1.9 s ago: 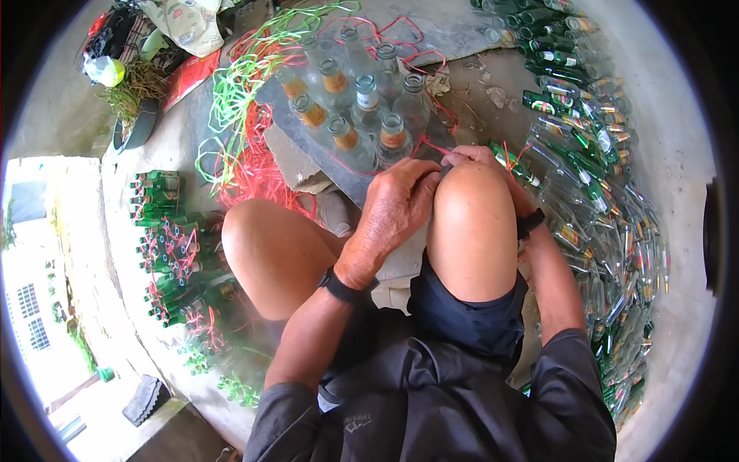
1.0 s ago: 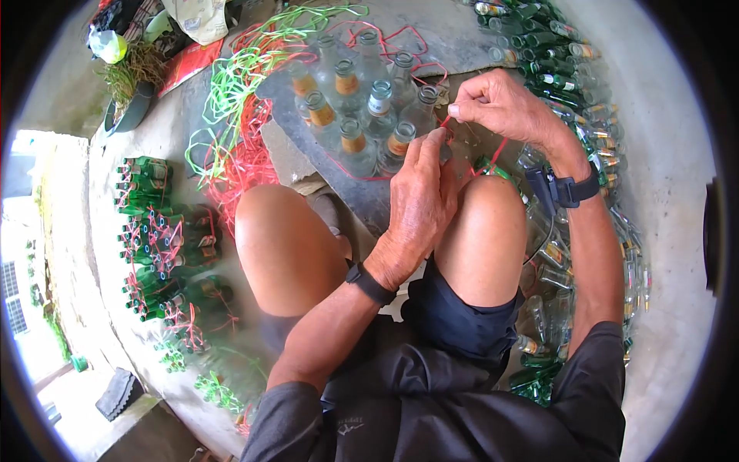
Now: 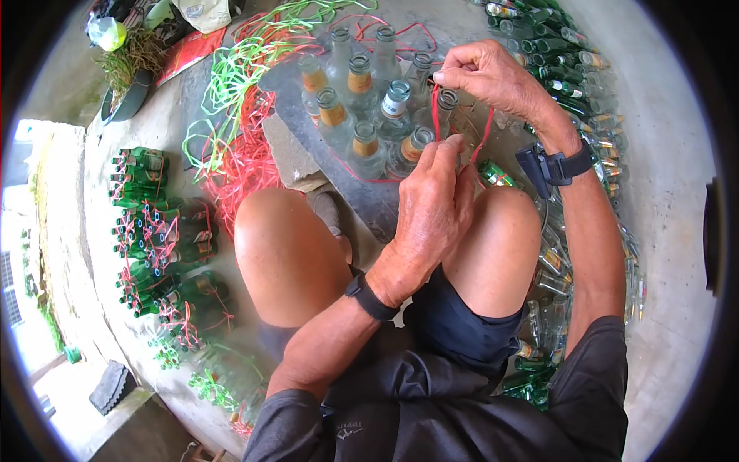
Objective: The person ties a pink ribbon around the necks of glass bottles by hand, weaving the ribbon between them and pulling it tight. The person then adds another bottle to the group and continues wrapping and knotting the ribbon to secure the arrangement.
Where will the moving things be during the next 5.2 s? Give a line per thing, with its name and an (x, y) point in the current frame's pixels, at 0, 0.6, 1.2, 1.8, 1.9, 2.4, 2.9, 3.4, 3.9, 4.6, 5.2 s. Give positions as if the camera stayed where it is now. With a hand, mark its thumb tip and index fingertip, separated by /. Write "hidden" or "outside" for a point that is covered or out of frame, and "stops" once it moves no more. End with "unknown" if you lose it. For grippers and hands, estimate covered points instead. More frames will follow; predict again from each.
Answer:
pink ribbon: (435, 113) (436, 98) (436, 103) (474, 146) (478, 149) (527, 138) (570, 157) (575, 166) (576, 169) (566, 143) (550, 141)
left hand: (463, 168)/(462, 138) (470, 158)/(430, 111) (464, 157)/(428, 108) (468, 162)/(474, 129) (466, 157)/(474, 138) (473, 148)/(470, 140) (470, 149)/(470, 146) (467, 146)/(465, 144) stops
right hand: (438, 79)/(457, 88) (455, 85)/(466, 96) (466, 115)/(470, 118) (484, 151)/(491, 150) (491, 153)/(497, 153) (575, 142)/(573, 144) (610, 175)/(606, 174) (624, 186)/(620, 181) (625, 189)/(616, 185) (596, 189)/(592, 195) (624, 169)/(610, 179)

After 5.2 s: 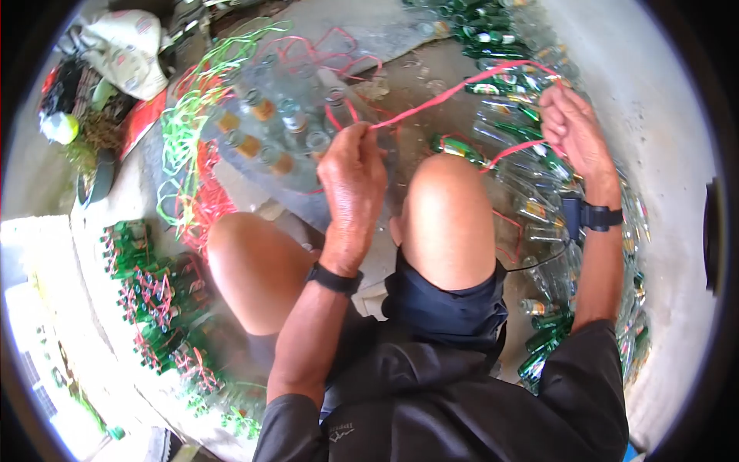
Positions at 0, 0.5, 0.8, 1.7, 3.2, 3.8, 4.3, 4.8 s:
pink ribbon: (453, 91) (409, 93) (357, 83) (214, 152) (238, 151) (237, 146) (242, 144) (244, 150)
left hand: (370, 132)/(367, 127) (355, 153)/(356, 141) (349, 160)/(352, 148) (290, 180)/(313, 170) (278, 176)/(300, 171) stops
right hand: (552, 87)/(542, 104) (507, 18)/(494, 41) outside/(428, 20) (194, 89)/(205, 93) (215, 101)/(219, 88) (233, 72)/(236, 71) (242, 70)/(248, 72) (252, 62)/(256, 65)

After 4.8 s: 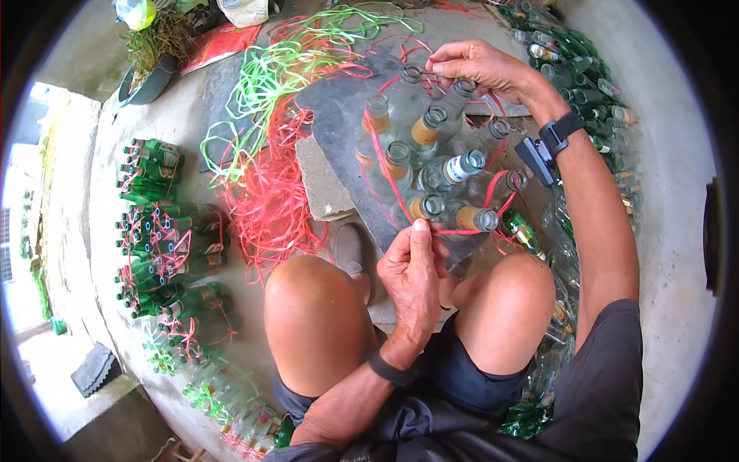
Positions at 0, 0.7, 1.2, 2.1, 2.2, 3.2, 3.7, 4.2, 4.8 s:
pink ribbon: (383, 164) (395, 189) (450, 218) (455, 217) (456, 218) stops
left hand: (419, 222)/(440, 228) (417, 220)/(439, 228) (456, 234)/(451, 221) (478, 228)/(463, 204) (479, 228)/(463, 204) (472, 229)/(464, 210) (473, 229)/(464, 221) (473, 230)/(464, 217) (475, 242)/(465, 231)
right hand: (433, 69)/(430, 72) (486, 108)/(477, 107) (511, 175)/(504, 148) (507, 190)/(510, 176) (508, 191)/(514, 182) (513, 197)/(519, 200) (513, 200)/(520, 206) (521, 207)/(522, 208) (516, 214)/(519, 215)

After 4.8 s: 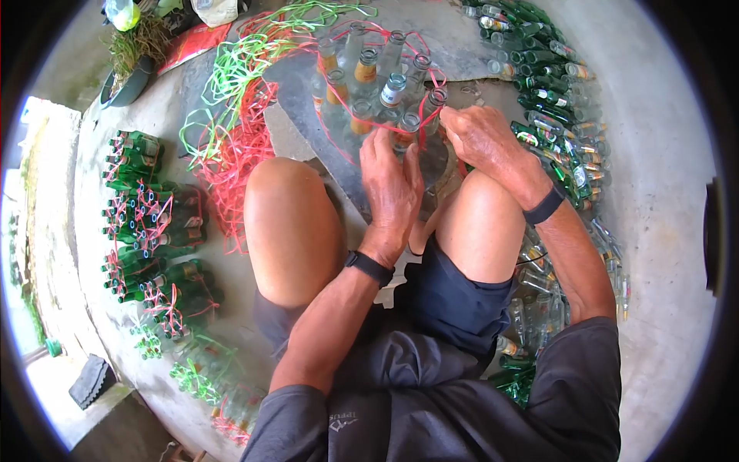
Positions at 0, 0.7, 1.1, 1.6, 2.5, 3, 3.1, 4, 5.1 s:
pink ribbon: (400, 131) (417, 126) (422, 125) (425, 122) (411, 133) (418, 133) (419, 133) (425, 127) (427, 118)
left hand: (414, 144)/(402, 135) (458, 151)/(422, 112) (460, 122)/(424, 97) (446, 114)/(424, 92) (461, 115)/(433, 95) (444, 106)/(433, 93) (442, 106)/(429, 89) (446, 109)/(426, 90) (461, 127)/(466, 128)
right hand: (451, 124)/(455, 125) (455, 124)/(463, 128) (459, 128)/(463, 131) (460, 132)/(466, 134) (434, 111)/(431, 102) (426, 91)/(432, 87) (426, 89)/(431, 83) (452, 92)/(456, 95) (458, 115)/(466, 117)

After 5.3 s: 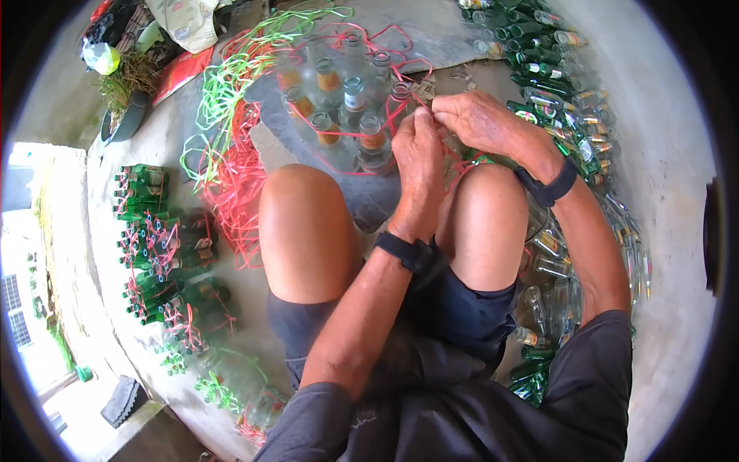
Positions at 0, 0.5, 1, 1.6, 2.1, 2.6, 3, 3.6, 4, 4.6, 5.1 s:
pink ribbon: (397, 113) (472, 140) (497, 149) (527, 181) (392, 118) (383, 127) (369, 136) (372, 138) (378, 137) (390, 116) (386, 104)
left hand: (423, 109)/(439, 113) (422, 107)/(429, 109) (418, 108)/(425, 113) (418, 110)/(423, 113) (406, 126)/(420, 128) (391, 135)/(407, 144) (386, 139)/(404, 151) (390, 138)/(406, 146) (392, 139)/(409, 144) (397, 125)/(420, 129) (396, 124)/(418, 129)
right hand: (443, 119)/(450, 121) (502, 148)/(508, 154) (580, 155)/(578, 154) (577, 166)/(572, 168) (509, 119)/(491, 111) (390, 97)/(383, 100) (392, 109)/(389, 108) (402, 114)/(403, 112) (384, 109)/(379, 113) (389, 67)/(374, 67) (393, 66)/(359, 63)

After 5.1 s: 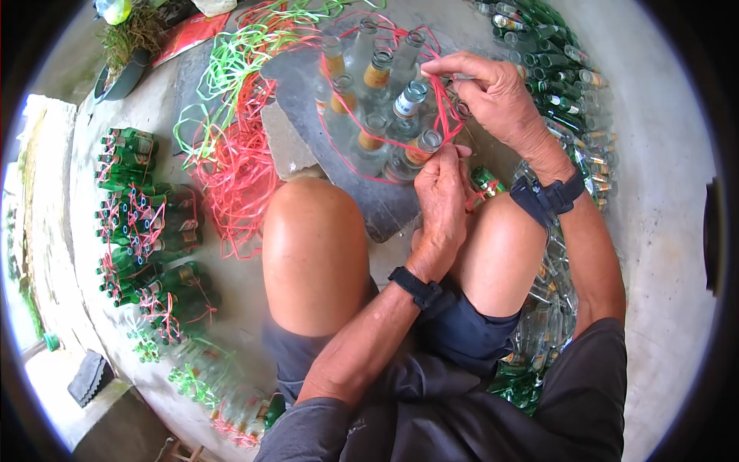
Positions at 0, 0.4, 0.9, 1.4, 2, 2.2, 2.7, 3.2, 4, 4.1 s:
pink ribbon: (443, 120) (440, 121) (438, 126) (438, 135) (436, 138) (443, 137) (445, 137) stops
left hand: (446, 143)/(466, 153) (448, 143)/(465, 155) (449, 142)/(466, 153) (449, 144)/(465, 155) (448, 162)/(463, 165) (456, 159)/(470, 159) (462, 160)/(473, 167) (470, 152)/(481, 157) (472, 159)/(479, 167) (474, 158)/(480, 166)
right hand: (463, 84)/(429, 70) (439, 90)/(419, 70) (426, 99)/(410, 76) (418, 100)/(407, 85) (418, 98)/(405, 79) (451, 102)/(435, 83) (475, 120)/(459, 100) (471, 120)/(459, 97) (463, 119)/(459, 101) (462, 120)/(459, 102)

